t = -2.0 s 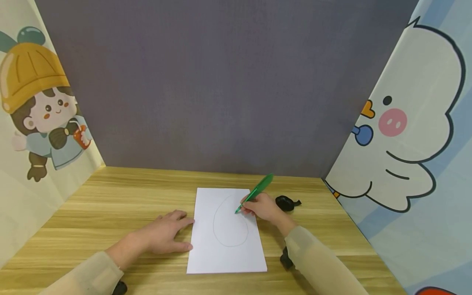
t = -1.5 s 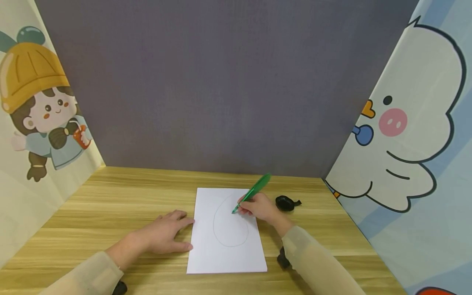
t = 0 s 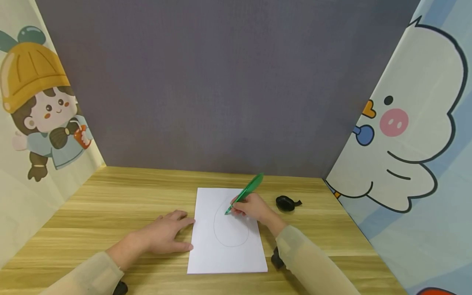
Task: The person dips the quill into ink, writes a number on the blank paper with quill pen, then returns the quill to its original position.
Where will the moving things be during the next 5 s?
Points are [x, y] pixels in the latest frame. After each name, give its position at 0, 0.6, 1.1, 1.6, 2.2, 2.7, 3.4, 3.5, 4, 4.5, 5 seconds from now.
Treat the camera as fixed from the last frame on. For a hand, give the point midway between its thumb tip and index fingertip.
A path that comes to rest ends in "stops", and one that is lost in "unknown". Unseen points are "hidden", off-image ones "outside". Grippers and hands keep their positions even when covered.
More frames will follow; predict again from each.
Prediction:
green feather quill pen: [245, 193] [242, 194] [239, 195] [237, 196] [234, 198] [234, 198] [236, 198] [239, 197] [261, 197] [274, 201] [286, 201]
right hand: [234, 207] [230, 208] [227, 210] [225, 212] [223, 214] [223, 215] [225, 213] [228, 211] [249, 210] [262, 212] [274, 211]

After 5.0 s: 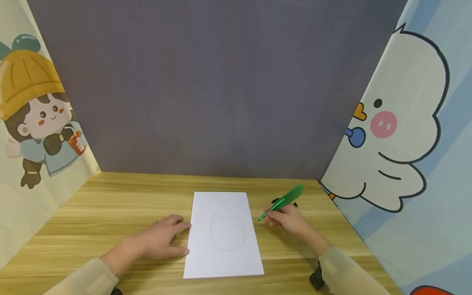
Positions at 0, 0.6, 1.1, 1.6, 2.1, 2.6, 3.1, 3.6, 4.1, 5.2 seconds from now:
green feather quill pen: [281, 203] [301, 203] [304, 203] [301, 204] [293, 215] [288, 222] [280, 221] [282, 224] [290, 223] [302, 224]
right hand: [269, 213] [286, 213] [289, 214] [285, 214] [281, 215] [282, 212] [283, 208] [283, 212] [293, 214] [304, 219]

